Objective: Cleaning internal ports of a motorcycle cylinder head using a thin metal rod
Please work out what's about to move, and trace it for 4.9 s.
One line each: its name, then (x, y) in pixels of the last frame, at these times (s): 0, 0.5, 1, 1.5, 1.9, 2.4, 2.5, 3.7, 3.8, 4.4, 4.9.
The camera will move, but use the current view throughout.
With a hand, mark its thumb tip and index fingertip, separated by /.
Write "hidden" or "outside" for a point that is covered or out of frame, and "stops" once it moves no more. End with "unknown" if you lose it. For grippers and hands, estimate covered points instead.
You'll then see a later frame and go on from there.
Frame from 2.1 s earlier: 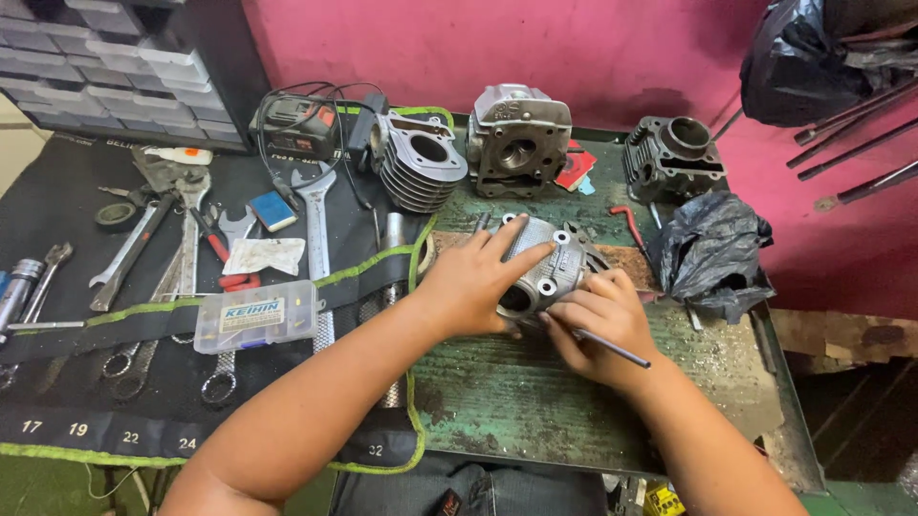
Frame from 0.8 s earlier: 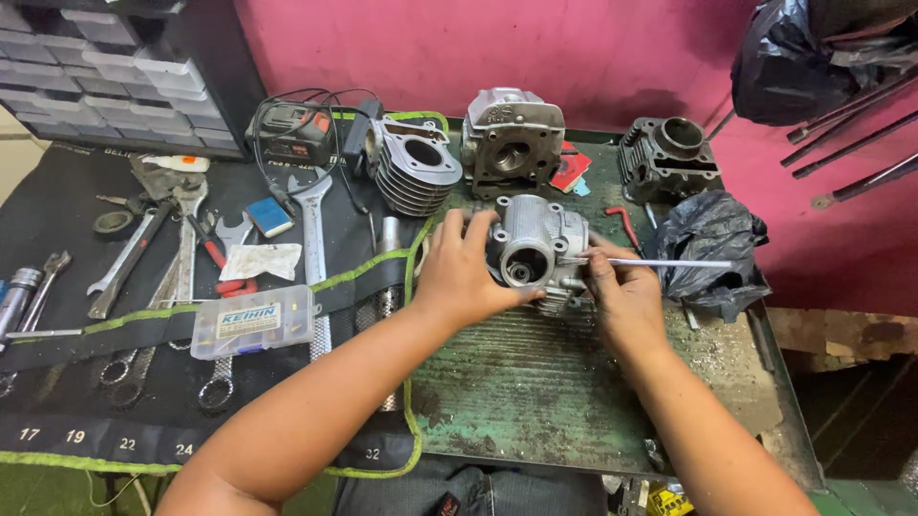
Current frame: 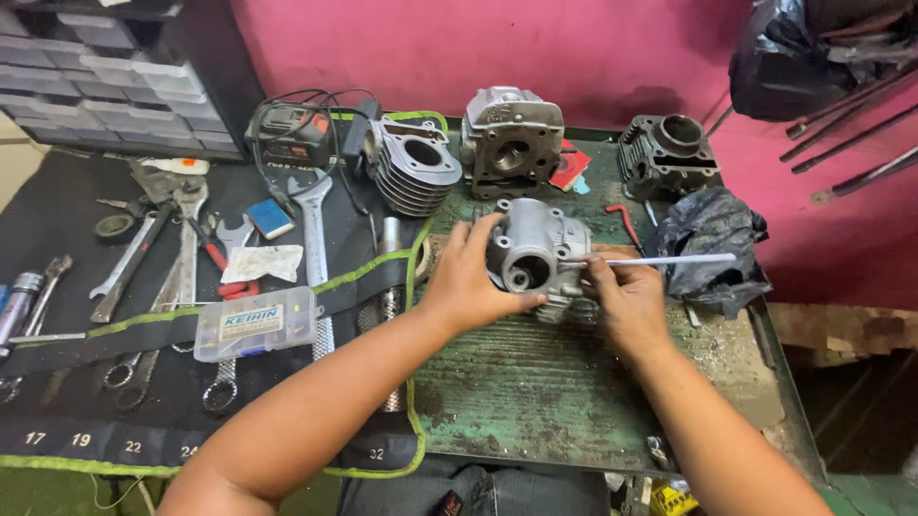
thin metal rod: (653, 261) (673, 272) (688, 282) (672, 301) (658, 312) (651, 311) (648, 311) (656, 311) (656, 314) (614, 333) (624, 323)
left hand: (539, 303)/(504, 217) (531, 262)/(493, 213) (520, 245)/(489, 221) (521, 246)/(478, 211) (515, 240)/(486, 215) (513, 240)/(482, 217) (513, 239)/(482, 216) (535, 273)/(530, 230) (535, 271)/(529, 231) (518, 236)/(510, 214) (530, 348)/(535, 215)
right hand: (592, 255)/(584, 258) (599, 259)/(583, 259) (614, 256)/(599, 253) (593, 269)/(587, 264) (591, 278)/(591, 272) (588, 271)/(590, 263) (589, 271)/(591, 262) (594, 265)/(593, 258) (596, 266)/(595, 256) (566, 286)/(565, 268) (580, 269)/(580, 254)

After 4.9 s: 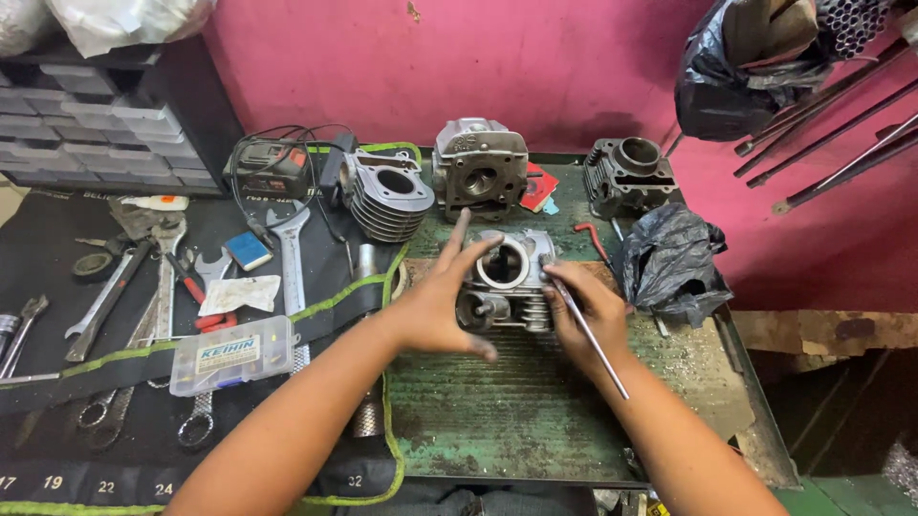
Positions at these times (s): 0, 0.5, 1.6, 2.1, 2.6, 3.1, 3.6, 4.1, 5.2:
thin metal rod: (590, 337) (591, 338) (570, 322) (601, 307) (579, 312) (600, 315) (638, 302) (624, 304) (638, 311)
left hand: (499, 366)/(499, 238) (499, 331)/(497, 245) (509, 340)/(496, 258) (514, 337)/(497, 255) (515, 344)/(496, 255) (514, 346)/(494, 253) (512, 345)/(495, 251) (506, 339)/(517, 258) (506, 339)/(524, 265)
right hand: (546, 287)/(544, 273) (546, 290)/(546, 275) (500, 311)/(497, 303) (533, 301)/(531, 296) (509, 305)/(507, 300) (524, 311)/(522, 307) (561, 298)/(562, 298) (549, 302)/(549, 302) (559, 303)/(559, 300)

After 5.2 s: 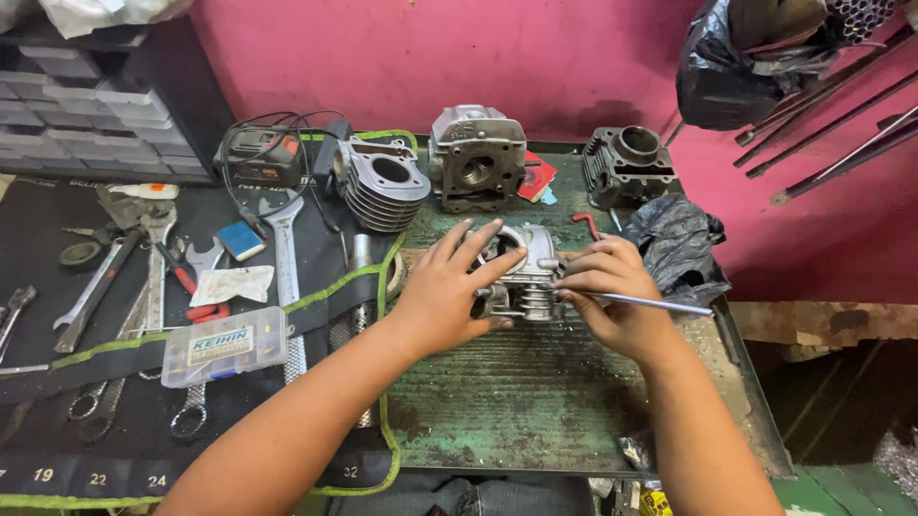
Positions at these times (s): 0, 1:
thin metal rod: (637, 300) (615, 308)

